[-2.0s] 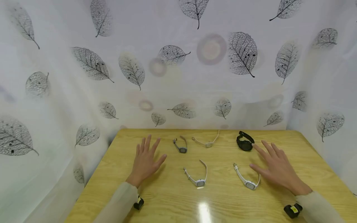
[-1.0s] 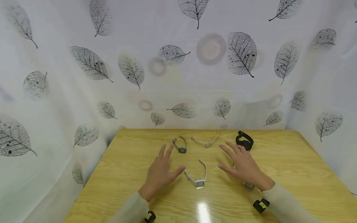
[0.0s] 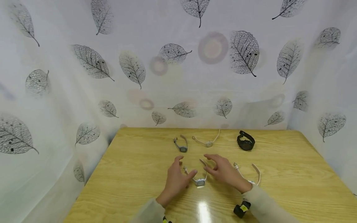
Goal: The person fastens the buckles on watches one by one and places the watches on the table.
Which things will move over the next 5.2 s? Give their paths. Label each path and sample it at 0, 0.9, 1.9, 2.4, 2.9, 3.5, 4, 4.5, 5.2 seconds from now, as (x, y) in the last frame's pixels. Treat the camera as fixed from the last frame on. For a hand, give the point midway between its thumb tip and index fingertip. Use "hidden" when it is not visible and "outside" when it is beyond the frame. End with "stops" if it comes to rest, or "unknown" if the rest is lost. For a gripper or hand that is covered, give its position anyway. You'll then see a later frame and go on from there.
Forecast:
white watch with rectangular face: (200, 182) (200, 182) (201, 181) (201, 179) (201, 172) (200, 168) stops
left hand: (190, 164) (190, 170) (192, 169) (193, 166) (192, 156) (192, 152) (191, 150) (193, 150) (197, 152)
right hand: (204, 162) (202, 166) (204, 164) (206, 161) (207, 154) (207, 149) (205, 150) (206, 153) (203, 153)

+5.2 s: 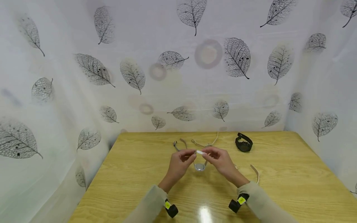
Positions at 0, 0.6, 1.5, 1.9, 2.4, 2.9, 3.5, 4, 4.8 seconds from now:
right hand: (202, 154) (200, 155) (200, 157) (199, 158) (200, 160) (198, 160) (202, 160) (200, 158) (199, 158)

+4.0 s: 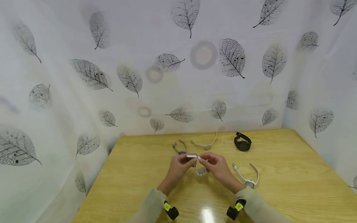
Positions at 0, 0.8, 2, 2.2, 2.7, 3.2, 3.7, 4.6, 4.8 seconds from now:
white watch with rectangular face: (201, 170) (201, 169) (199, 167) (198, 166) (194, 165) (193, 165) (194, 166) (191, 165) (191, 165)
right hand: (199, 158) (198, 158) (198, 159) (198, 159) (198, 149) (191, 151) (191, 153) (198, 147) (197, 148)

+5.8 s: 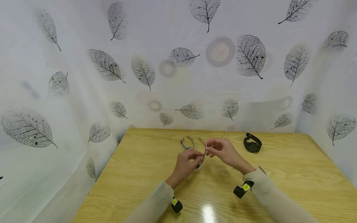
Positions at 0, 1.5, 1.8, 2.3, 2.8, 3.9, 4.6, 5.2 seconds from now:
left hand: (202, 157) (197, 152) (196, 153) (195, 155) stops
right hand: (205, 148) (205, 147) (204, 149) (203, 155) stops

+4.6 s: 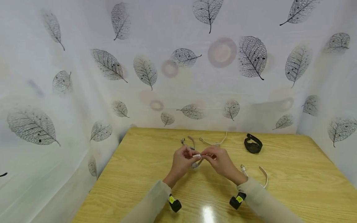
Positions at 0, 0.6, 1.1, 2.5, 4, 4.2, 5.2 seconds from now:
left hand: (196, 157) (195, 156) (196, 157) (197, 148) (196, 161) (196, 162) (193, 162)

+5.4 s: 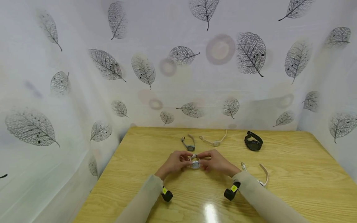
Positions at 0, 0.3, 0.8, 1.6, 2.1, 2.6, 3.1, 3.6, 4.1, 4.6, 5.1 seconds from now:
left hand: (193, 160) (192, 160) (192, 161) (200, 152) (213, 155) (226, 160) (238, 161) (247, 168) (249, 171) (250, 172) (252, 173)
right hand: (198, 159) (197, 160) (197, 160) (225, 152) (255, 157) (267, 163) (267, 167) (265, 171) (264, 173) stops

